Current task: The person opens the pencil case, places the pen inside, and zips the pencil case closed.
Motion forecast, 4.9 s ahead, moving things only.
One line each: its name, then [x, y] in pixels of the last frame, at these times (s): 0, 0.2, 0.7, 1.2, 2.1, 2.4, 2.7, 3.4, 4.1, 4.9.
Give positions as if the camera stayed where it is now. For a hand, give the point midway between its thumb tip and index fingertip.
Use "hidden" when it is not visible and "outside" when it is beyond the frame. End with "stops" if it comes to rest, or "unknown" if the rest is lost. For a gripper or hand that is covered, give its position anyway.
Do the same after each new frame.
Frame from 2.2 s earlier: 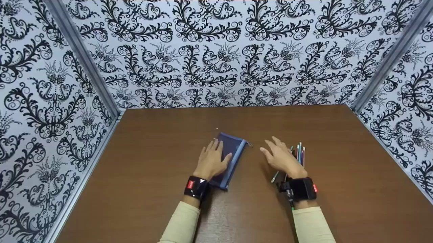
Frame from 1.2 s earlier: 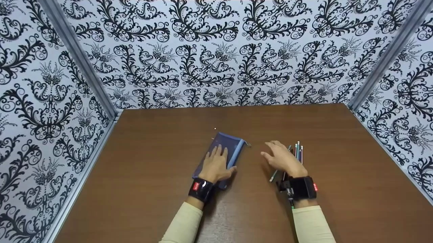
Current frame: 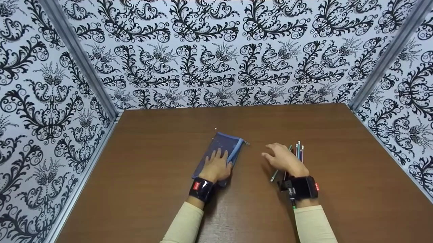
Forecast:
teal pencil: [277, 172] [277, 172] [277, 172] [277, 172] [279, 165] [280, 164] [279, 164] [275, 162] [275, 162] [274, 158]
right hand: [266, 152] [266, 152] [268, 152] [273, 154] [280, 161] [279, 163] [279, 166] [278, 165] [277, 165] [275, 160]

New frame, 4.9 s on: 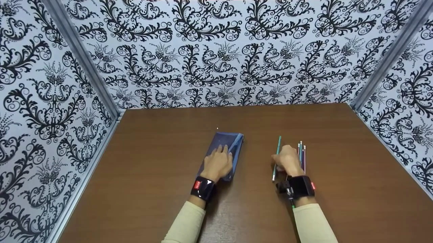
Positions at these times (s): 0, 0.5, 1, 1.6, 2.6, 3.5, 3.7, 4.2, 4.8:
blue mesh pencil case: [222, 157] [223, 157] [223, 157] [224, 156] [226, 156] [228, 157] [228, 157] [230, 159] [232, 161]
teal pencil: [277, 158] [275, 155] [271, 154] [268, 154] [261, 158] [256, 161] [255, 162] stops
right hand: [277, 159] [275, 158] [272, 156] [269, 156] [262, 160] [257, 163] stops

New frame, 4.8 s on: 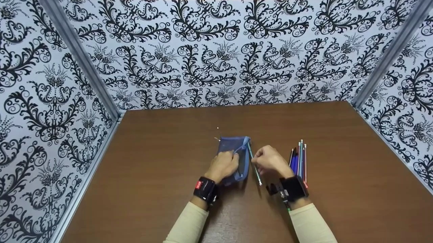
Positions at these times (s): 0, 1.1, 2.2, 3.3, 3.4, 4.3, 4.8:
teal pencil: [254, 163] [254, 163] [253, 163] [249, 164] [248, 164] [245, 155] [245, 155]
left hand: [238, 156] [239, 163] [242, 164] [244, 163] [244, 163] [240, 161] [240, 159]

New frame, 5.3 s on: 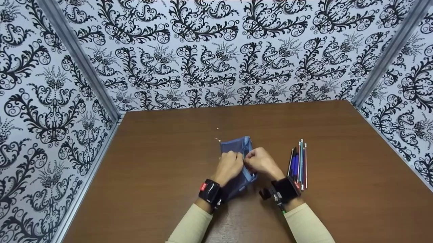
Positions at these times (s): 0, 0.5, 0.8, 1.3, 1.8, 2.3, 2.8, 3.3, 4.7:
right hand: [247, 165] [248, 165] [247, 165] [247, 164] [254, 158] [260, 156] [264, 156] [268, 156] [290, 155]

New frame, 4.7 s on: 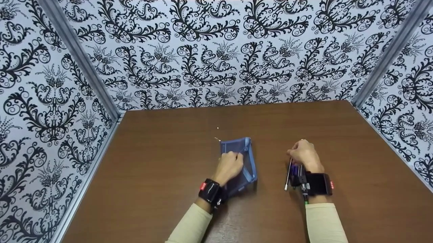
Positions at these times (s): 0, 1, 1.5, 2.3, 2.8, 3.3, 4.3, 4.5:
right hand: [291, 155] [297, 158] [297, 161] stops

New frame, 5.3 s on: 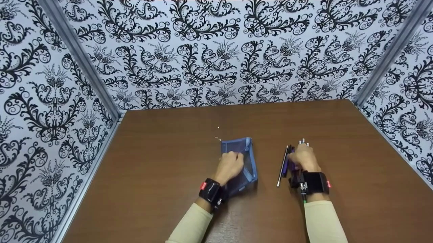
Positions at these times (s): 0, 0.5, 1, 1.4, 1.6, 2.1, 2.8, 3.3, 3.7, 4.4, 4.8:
blue and black pen: [290, 163] [288, 162] [286, 158] [286, 158] [286, 158] [285, 157] [285, 158] [285, 158] stops
right hand: [294, 160] [293, 159] [288, 155] [287, 153] [287, 152] [286, 153] stops

